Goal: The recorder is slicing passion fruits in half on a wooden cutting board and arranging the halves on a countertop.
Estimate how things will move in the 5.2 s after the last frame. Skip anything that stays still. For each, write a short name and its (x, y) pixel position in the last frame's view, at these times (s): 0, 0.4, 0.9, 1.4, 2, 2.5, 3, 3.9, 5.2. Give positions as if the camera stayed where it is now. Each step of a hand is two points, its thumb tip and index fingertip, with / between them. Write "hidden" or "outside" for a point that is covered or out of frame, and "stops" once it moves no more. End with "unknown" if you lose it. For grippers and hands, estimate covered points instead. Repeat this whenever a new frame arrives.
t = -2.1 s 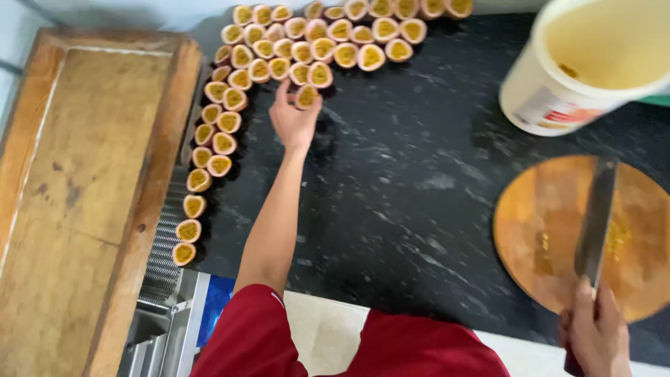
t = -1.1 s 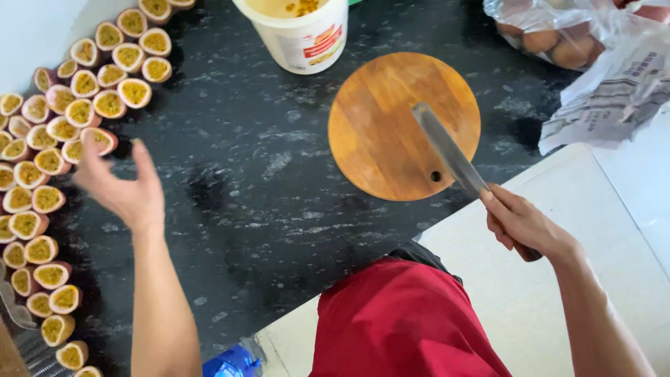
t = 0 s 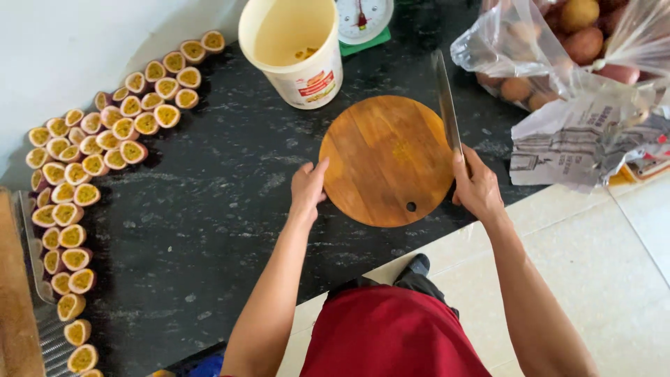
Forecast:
cleaver knife with wooden handle: (451, 126) (458, 145) (366, 61) (298, 88) (353, 75) (381, 114) (344, 92) (443, 120) (440, 116)
round wooden cutting board: (386, 160) (376, 177) (246, 105) (205, 61) (183, 73) (184, 69) (184, 63) (214, 125) (322, 165)
left hand: (327, 160)/(324, 170) (320, 185)/(343, 181) (160, 133)/(201, 113) (101, 55)/(160, 44) (76, 69)/(121, 58) (89, 65)/(147, 58) (79, 58)/(134, 49) (104, 158)/(140, 128) (254, 176)/(281, 167)
right hand: (456, 155)/(455, 144) (469, 171)/(451, 167) (392, 88)/(374, 101) (328, 90)/(330, 115) (376, 78)/(379, 105) (417, 122)/(418, 139) (367, 100)/(364, 122) (469, 126)/(466, 151) (481, 172)/(471, 129)

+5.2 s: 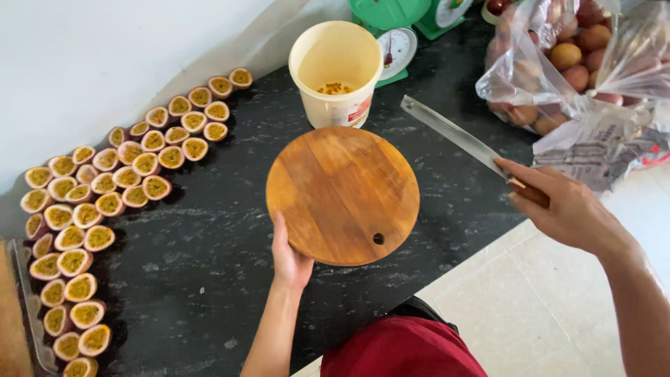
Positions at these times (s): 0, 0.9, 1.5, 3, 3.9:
cleaver knife with wooden handle: (471, 147) (498, 178) (648, 189) (511, 190) (389, 208)
round wooden cutting board: (342, 196) (398, 210) (398, 203) stops
passion fruit: hidden hidden hidden (364, 174) (372, 203)
left hand: (277, 214)/(297, 200) (348, 205)/(335, 247) (587, 84)/(571, 72) (351, 154)/(365, 161) (363, 185)/(354, 180)
right hand: (517, 199)/(503, 159) (520, 203)/(500, 200) (652, 232)/(630, 207) (523, 226)/(506, 211) (403, 251)/(406, 221)

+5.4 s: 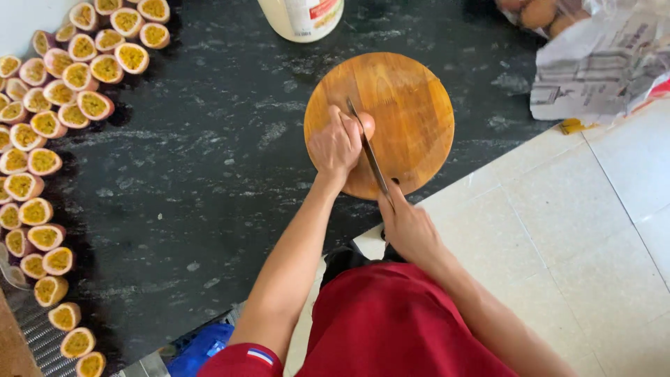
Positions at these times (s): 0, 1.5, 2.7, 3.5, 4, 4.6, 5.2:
cleaver knife with wooden handle: (373, 162) (395, 167) (414, 159) (415, 151) (407, 162) (421, 152) (440, 162)
passion fruit: (357, 126) (304, 160) (33, 147) (41, 152) stops
passion fruit half: hidden (392, 131) (392, 131) (326, 131) (128, 98) (108, 95) (108, 95)
left hand: (346, 115)/(339, 116) (316, 173)/(294, 143) (93, 130)/(30, 126) (339, 146)/(315, 106) (149, 107)/(98, 79) (209, 86)/(189, 72) outside
right hand: (383, 201)/(389, 178) (413, 203)/(413, 183) (419, 187)/(420, 179) (430, 187)/(426, 170) (411, 188)/(413, 186) (424, 180)/(426, 170) (445, 180)/(443, 157)

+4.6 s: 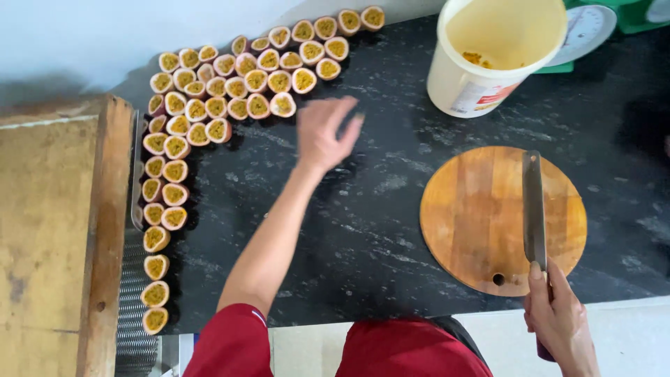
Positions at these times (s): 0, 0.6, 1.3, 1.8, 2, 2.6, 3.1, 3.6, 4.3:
cleaver knife with wooden handle: (536, 239) (557, 257) (538, 256) (494, 230) (485, 222) (473, 217) (465, 211) (464, 224) (480, 231)
passion fruit: hidden hidden outside (442, 195) (463, 213) (458, 211) (461, 207) (464, 211) (435, 217)
left hand: (361, 119)/(352, 105) outside outside (418, 166)/(428, 186) (446, 190)/(441, 183) (447, 191)/(440, 197) (444, 191)/(437, 195) (445, 193)/(439, 197) (413, 188)/(411, 169)
right hand: (534, 269)/(534, 258) (559, 278)/(561, 253) (544, 278)/(540, 258) (498, 274)/(501, 250) (490, 269)/(491, 249) (479, 259)/(485, 240) (472, 262)/(478, 245) (468, 271)/(475, 253) (488, 274)/(492, 253)

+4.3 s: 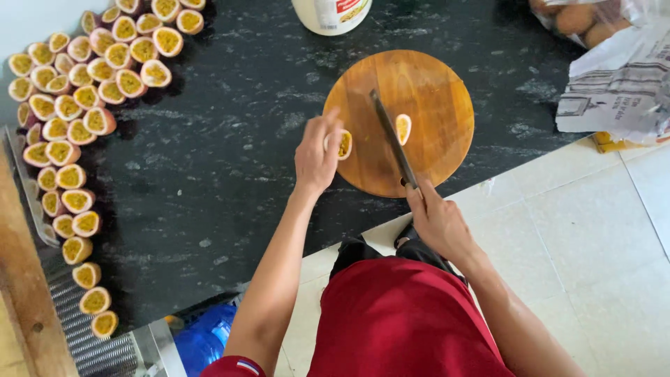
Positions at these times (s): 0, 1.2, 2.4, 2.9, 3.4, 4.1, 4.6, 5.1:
cleaver knife with wooden handle: (398, 152) (392, 147) (419, 151) (416, 153) (456, 161) (454, 162) (417, 167) (411, 172)
passion fruit: (340, 143) (356, 131) (123, 148) (83, 146) (88, 150) stops
passion fruit half: (402, 129) (402, 129) (402, 129) (402, 129) (402, 129) (342, 124) (94, 177) (94, 177)
left hand: (326, 124)/(323, 107) (368, 148)/(353, 118) (152, 153)/(118, 149) (111, 150)/(71, 147) (251, 123)/(234, 110) (358, 138)/(331, 99) (124, 176)/(64, 166) (133, 175)/(69, 167)
right hand: (410, 190)/(414, 171) (410, 190)/(413, 171) (428, 190)/(430, 187) (425, 189)/(428, 176) (460, 192)/(463, 180) (463, 193)/(463, 181) (425, 198)/(429, 194) (431, 208)/(433, 207)

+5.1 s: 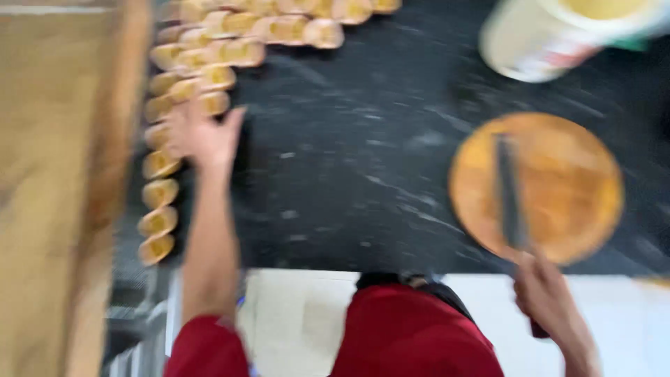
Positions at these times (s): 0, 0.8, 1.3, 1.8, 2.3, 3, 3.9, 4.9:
cleaver knife with wooden handle: (515, 220) (572, 228) (635, 258) (632, 237) (541, 217) (502, 198) (506, 187) (498, 225)
passion fruit: hidden hidden hidden outside (476, 167) (483, 182) (487, 179) (490, 177)
left hand: (241, 113)/(193, 84) outside outside outside (473, 149)/(463, 150) (477, 164)/(468, 171) (480, 164)/(469, 173) (480, 161)/(473, 165)
right hand: (525, 265)/(524, 263) (591, 273)/(577, 252) (645, 281)/(630, 254) (645, 274)/(625, 245) (553, 260)/(543, 237) (506, 249)/(513, 225) (506, 231)/(510, 212) (501, 274)/(506, 246)

